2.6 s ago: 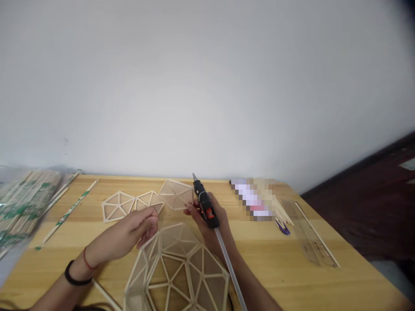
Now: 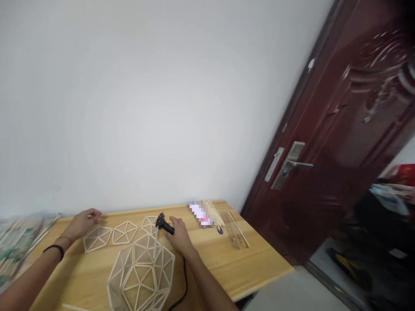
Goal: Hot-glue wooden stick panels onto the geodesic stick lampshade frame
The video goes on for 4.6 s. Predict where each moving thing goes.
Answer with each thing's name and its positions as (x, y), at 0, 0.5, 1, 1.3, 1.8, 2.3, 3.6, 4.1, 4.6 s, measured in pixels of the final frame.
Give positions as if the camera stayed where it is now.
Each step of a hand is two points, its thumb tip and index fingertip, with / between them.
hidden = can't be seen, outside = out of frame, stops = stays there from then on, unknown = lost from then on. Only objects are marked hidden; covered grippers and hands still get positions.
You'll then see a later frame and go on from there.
black hot glue gun: (163, 223) (176, 218) (175, 218) (174, 221) (174, 221) (176, 221) stops
right hand: (169, 233)/(169, 218) (174, 225)/(172, 222) (170, 225)/(173, 233) (170, 228)/(170, 233) (170, 229)/(171, 234) (172, 227)/(171, 230) (172, 227)/(171, 226) (173, 227)/(171, 229) (173, 228)/(173, 231)

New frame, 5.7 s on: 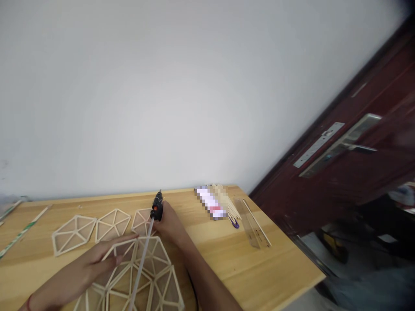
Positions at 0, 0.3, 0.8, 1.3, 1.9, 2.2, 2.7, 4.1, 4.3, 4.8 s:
black hot glue gun: (176, 203) (174, 200) (162, 216) (164, 217) (166, 217) (166, 217) (167, 218) (162, 217) (163, 216) (166, 217)
geodesic stick lampshade frame: (132, 279) (131, 280) (130, 288) (129, 292) (130, 297) (130, 297) (131, 299) (128, 295) (127, 295) (129, 300)
pentagonal stick panel: (152, 209) (153, 207) (133, 226) (137, 232) (139, 236) (139, 236) (140, 237) (135, 233) (135, 232) (136, 236)
left hand: (122, 254)/(134, 234) (124, 250)/(134, 234) (123, 235)/(130, 228) (121, 238)/(124, 233) (124, 241)/(132, 229) (125, 241)/(133, 229) (124, 242)/(136, 228) (120, 239)/(129, 227) (121, 238)/(130, 228) (123, 240)/(132, 231)

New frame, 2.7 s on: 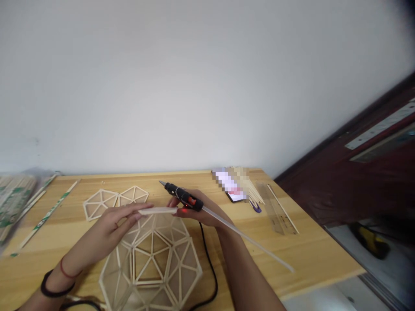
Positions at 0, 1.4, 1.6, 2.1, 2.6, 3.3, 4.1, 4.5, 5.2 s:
black hot glue gun: (184, 196) (179, 195) (180, 194) (183, 195) (184, 191) (181, 191) (181, 200) (181, 203) (177, 206)
pentagonal stick panel: (158, 212) (153, 208) (152, 207) (153, 211) (152, 213) (129, 185) (133, 205) (142, 211) (145, 210)
left hand: (142, 215)/(153, 203) (139, 212)/(146, 202) (139, 212)/(147, 203) (142, 213)/(150, 206) (139, 214)/(147, 210) (125, 198)/(125, 199) (136, 228)/(133, 230) (141, 225)/(128, 240) (143, 223)/(132, 239)
right hand: (173, 215)/(172, 209) (167, 208)/(168, 203) (167, 208)/(169, 204) (169, 214)/(170, 207) (174, 196)/(171, 202) (169, 199)/(176, 204) (169, 211)/(169, 206) (170, 219)/(173, 215) (167, 222)/(168, 219)

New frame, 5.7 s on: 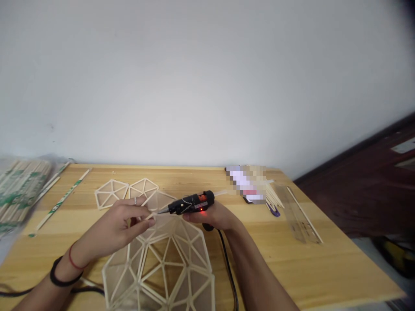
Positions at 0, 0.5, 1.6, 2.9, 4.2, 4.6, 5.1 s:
black hot glue gun: (191, 204) (193, 204) (193, 203) (195, 202) (198, 201) (199, 196) (203, 183)
geodesic stick lampshade frame: (159, 266) (158, 267) (157, 266) (152, 265) (146, 266) (147, 265) (153, 258)
pentagonal stick panel: (159, 205) (158, 205) (157, 203) (155, 203) (150, 199) (150, 197) (149, 191)
left hand: (156, 219)/(143, 233) (154, 218)/(142, 233) (154, 217)/(143, 232) (151, 216)/(140, 231) (144, 213)/(138, 225) (144, 213)/(135, 226) (144, 206)/(142, 214)
right hand: (183, 218)/(186, 216) (188, 219)/(198, 217) (184, 220)/(181, 214) (187, 218)/(188, 216) (194, 215)/(198, 213) (192, 209)/(194, 207) (188, 189)/(192, 193)

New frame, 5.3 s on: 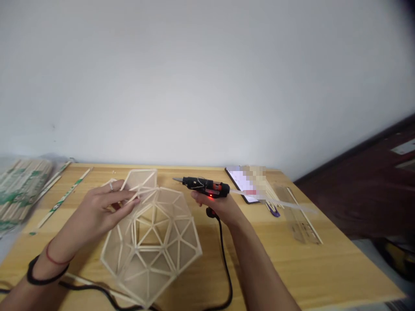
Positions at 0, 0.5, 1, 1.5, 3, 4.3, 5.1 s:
black hot glue gun: (206, 187) (201, 199) (201, 199) (202, 199) (213, 196) (193, 180) (205, 180)
geodesic stick lampshade frame: (152, 244) (143, 225) (142, 225) (142, 223) (142, 219) (162, 254) (155, 253)
pentagonal stick panel: (140, 183) (133, 187) (136, 188) (135, 187) (128, 181) (155, 185) (163, 182)
left hand: (137, 201)/(140, 201) (126, 202)/(137, 191) (128, 203)/(139, 193) (127, 202)/(138, 193) (121, 195)/(130, 186) (152, 205)/(153, 212) (146, 193)/(147, 182)
right hand: (190, 193)/(195, 198) (182, 199)/(199, 207) (183, 200)/(199, 208) (186, 201)/(198, 208) (198, 200)/(210, 205) (175, 193)/(175, 189) (183, 186)/(188, 184)

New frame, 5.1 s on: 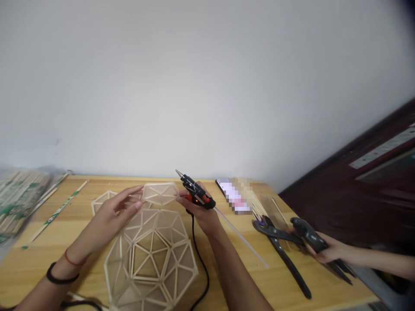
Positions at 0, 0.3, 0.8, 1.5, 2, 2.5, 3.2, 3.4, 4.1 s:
black hot glue gun: (197, 192) (192, 194) (194, 195) (192, 197) (184, 201) (185, 199) (186, 199) (186, 199) (182, 200)
geodesic stick lampshade frame: (151, 261) (150, 259) (150, 264) (148, 264) (155, 268) (159, 266) stops
pentagonal stick panel: (160, 194) (159, 202) (161, 209) (161, 210) (159, 212) (158, 212) stops
left hand: (145, 204)/(145, 194) (148, 204)/(152, 206) (149, 209)/(158, 203) (150, 209)/(158, 205) (146, 214)/(154, 209) (144, 221)/(153, 211) (143, 220)/(151, 216) (145, 218)/(152, 215) (147, 215)/(149, 216)
right hand: (177, 197)/(182, 195) (176, 205)/(180, 201) (178, 205)/(179, 203) (177, 210)/(179, 202) (173, 215)/(175, 206) (172, 213)/(176, 204) (172, 211)/(174, 204) (172, 211)/(174, 203) (169, 210)/(170, 204)

